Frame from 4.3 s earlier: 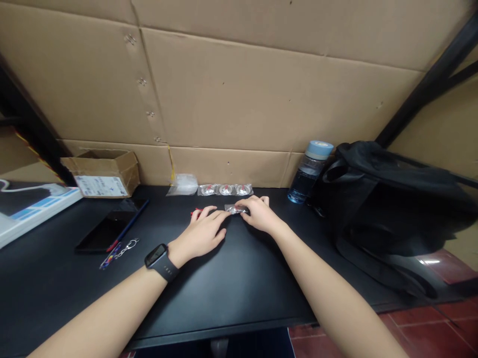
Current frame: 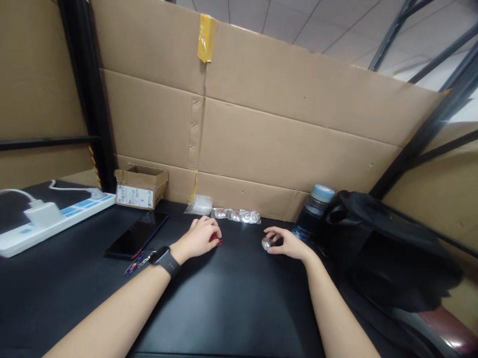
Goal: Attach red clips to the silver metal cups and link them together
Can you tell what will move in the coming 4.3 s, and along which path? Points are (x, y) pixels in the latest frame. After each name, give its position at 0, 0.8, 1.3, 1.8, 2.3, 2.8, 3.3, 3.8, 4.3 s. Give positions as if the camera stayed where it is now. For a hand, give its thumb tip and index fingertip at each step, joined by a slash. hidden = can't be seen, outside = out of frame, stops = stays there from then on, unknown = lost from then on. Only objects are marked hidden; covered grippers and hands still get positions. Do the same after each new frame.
silver metal cup: (267, 243) (265, 239) (262, 232) (241, 233) (236, 236) (236, 236) (236, 238) (237, 236) (238, 242)
red clip: (219, 242) (221, 245) (229, 235) (232, 232) (233, 235) (234, 234) (235, 237) (235, 238) (237, 241)
left hand: (218, 239)/(220, 241) (218, 243)/(219, 246) (229, 235)/(229, 237) (231, 230)/(233, 230) (234, 234)/(236, 236) (235, 233)/(236, 237) (235, 237)/(237, 238) (233, 238)/(235, 239) (235, 241)/(236, 242)
right hand: (269, 252)/(264, 235) (268, 245)/(262, 238) (260, 239)/(259, 227) (240, 241)/(243, 225) (235, 248)/(240, 227) (234, 247)/(240, 227) (233, 248)/(239, 231) (241, 238)/(243, 231) (241, 241)/(245, 226)

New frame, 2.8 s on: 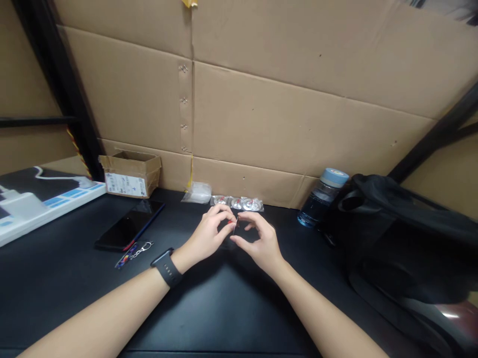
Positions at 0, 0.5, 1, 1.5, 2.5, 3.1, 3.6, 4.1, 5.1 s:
silver metal cup: (235, 225) (235, 226) (237, 225) (239, 231) (245, 241) stops
silver metal cup: hidden hidden hidden hidden hidden (267, 228) (264, 222) (268, 222) (236, 226)
red clip: (233, 223) (235, 226) (235, 226) (236, 230) (245, 240) (245, 240) (245, 240) (245, 240) hidden
red clip: hidden hidden hidden hidden hidden (228, 238) (229, 229) (230, 228) (233, 226)
left hand: (234, 222)/(235, 226) (234, 226)/(236, 227) (232, 227)/(234, 228) (234, 230)/(235, 231) (216, 234)/(215, 235) (226, 233)/(223, 238) (230, 232)/(229, 229) (229, 227)/(228, 229) (233, 225)/(235, 227)
right hand: (233, 237)/(239, 216) (232, 239)/(238, 220) (241, 227)/(243, 220) (240, 230)/(245, 214) (253, 235)/(249, 227) (270, 234)/(262, 221) (263, 232)/(258, 216) (269, 230)/(265, 217) (235, 239)/(240, 217)

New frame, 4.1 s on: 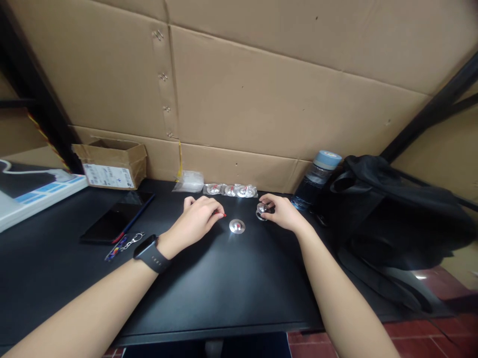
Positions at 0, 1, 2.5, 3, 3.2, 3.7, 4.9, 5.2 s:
silver metal cup: (237, 226) (237, 226) (237, 226) (237, 226) (240, 226) (246, 220) (242, 205) (245, 200)
silver metal cup: (262, 208) (229, 213) (233, 221) (223, 226) (228, 222) (226, 217) (232, 211) (237, 206)
red clip: (238, 226) hidden hidden hidden hidden (245, 223) (245, 212) (245, 208)
red clip: (223, 215) (226, 213) (234, 217) (229, 222) (226, 219) (222, 213) (228, 211) (232, 205)
left hand: (222, 214)/(221, 217) (226, 212)/(228, 214) (230, 225)/(234, 221) (228, 223)/(229, 227) (227, 218)/(226, 222) (223, 213)/(222, 218) (230, 210)/(227, 215) (219, 211)/(221, 210)
right hand: (263, 215)/(259, 203) (228, 226)/(232, 204) (238, 218)/(235, 203) (235, 227)/(228, 211) (239, 228)/(236, 227) (246, 219)/(245, 223) (238, 207)/(231, 201) (235, 211)/(236, 197)

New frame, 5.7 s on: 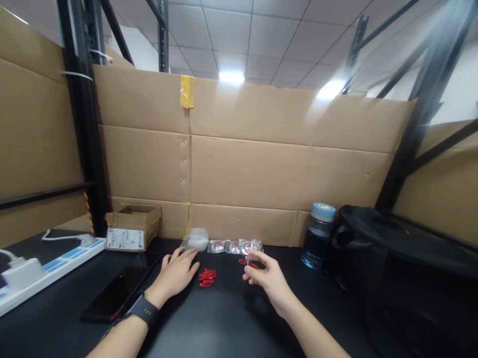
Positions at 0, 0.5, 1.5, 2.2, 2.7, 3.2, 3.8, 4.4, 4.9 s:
silver metal cup: (249, 263) (255, 257) (255, 264) (256, 291) (248, 294) (243, 280) (240, 276) (242, 275) (239, 279)
silver metal cup: (247, 263) (253, 255) (252, 261) (256, 292) (248, 296) (243, 282) (239, 276) (238, 278) (238, 280)
red clip: (254, 266) (260, 258) (260, 266) (261, 289) (254, 289) (248, 279) (242, 273) (240, 273) (238, 276)
red clip: (242, 262) (250, 255) (249, 264) hidden hidden hidden hidden hidden hidden
small clear plastic bag: (192, 242) (199, 240) (248, 284) (239, 279) (238, 279) (238, 280) (237, 280) (242, 289) (239, 283)
left hand: (196, 262)/(199, 253) (199, 249)/(205, 243) (244, 318)/(249, 305) (240, 319)/(253, 306) (238, 321)/(253, 309) (236, 321)/(254, 310) (232, 320)/(250, 310) (224, 296)/(241, 280) (232, 295)/(238, 287)
right hand: (244, 268)/(245, 253) (252, 260)/(253, 245) (252, 271)/(252, 251) (257, 305)/(257, 301) (259, 299)/(250, 293) (249, 288)/(249, 278) (244, 280)/(238, 272) (258, 281)/(247, 275) (248, 292)/(242, 287)

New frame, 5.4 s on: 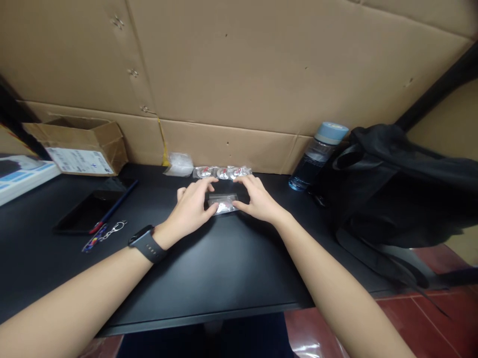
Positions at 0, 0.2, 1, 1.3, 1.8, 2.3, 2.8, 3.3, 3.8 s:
silver metal cup: (224, 207) (225, 207) (223, 199) (224, 194) (217, 193) (214, 190) (214, 189) (208, 171) (200, 167)
silver metal cup: (223, 208) (224, 208) (223, 200) (225, 195) (223, 195) (219, 192) (221, 190) hidden hidden
small clear plastic bag: (223, 204) (225, 206) (223, 199) (222, 195) (215, 194) (213, 190) (212, 188) (206, 171) (200, 167)
left hand: (216, 203)/(219, 184) (212, 202)/(223, 204) (213, 198)/(217, 198) (212, 196)/(215, 194) (211, 196)/(214, 195) (208, 192)/(213, 191) (192, 181)/(195, 176) (191, 182)/(195, 178) (183, 186)/(194, 178)
right hand: (235, 202)/(232, 185) (241, 207)/(230, 203) (233, 201)/(228, 200) (235, 201)/(228, 187) (229, 199)/(226, 186) (226, 197)/(224, 179) (229, 194)/(230, 177) (225, 174)/(221, 174) (225, 175)/(223, 171)

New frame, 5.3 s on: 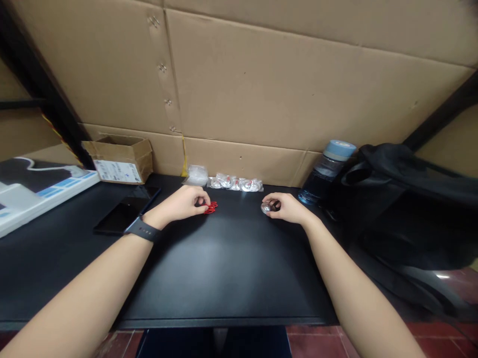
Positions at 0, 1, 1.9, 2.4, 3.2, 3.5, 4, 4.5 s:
silver metal cup: (267, 207) (265, 203) (239, 205) (235, 210) (233, 211) (233, 212) (234, 214) (237, 215)
red clip: (208, 208) (213, 204) (225, 201) (233, 210) stops
left hand: (208, 207)/(209, 207) (217, 204)/(215, 208) (230, 204)/(230, 200) (235, 210)/(237, 212) (235, 211)/(237, 212) stops
right hand: (269, 213)/(263, 204) (266, 209)/(263, 201) (239, 214)/(241, 196) (235, 221)/(237, 201) (233, 223)/(236, 205) (233, 223)/(237, 206) (239, 214)/(243, 202) (240, 218)/(238, 205)

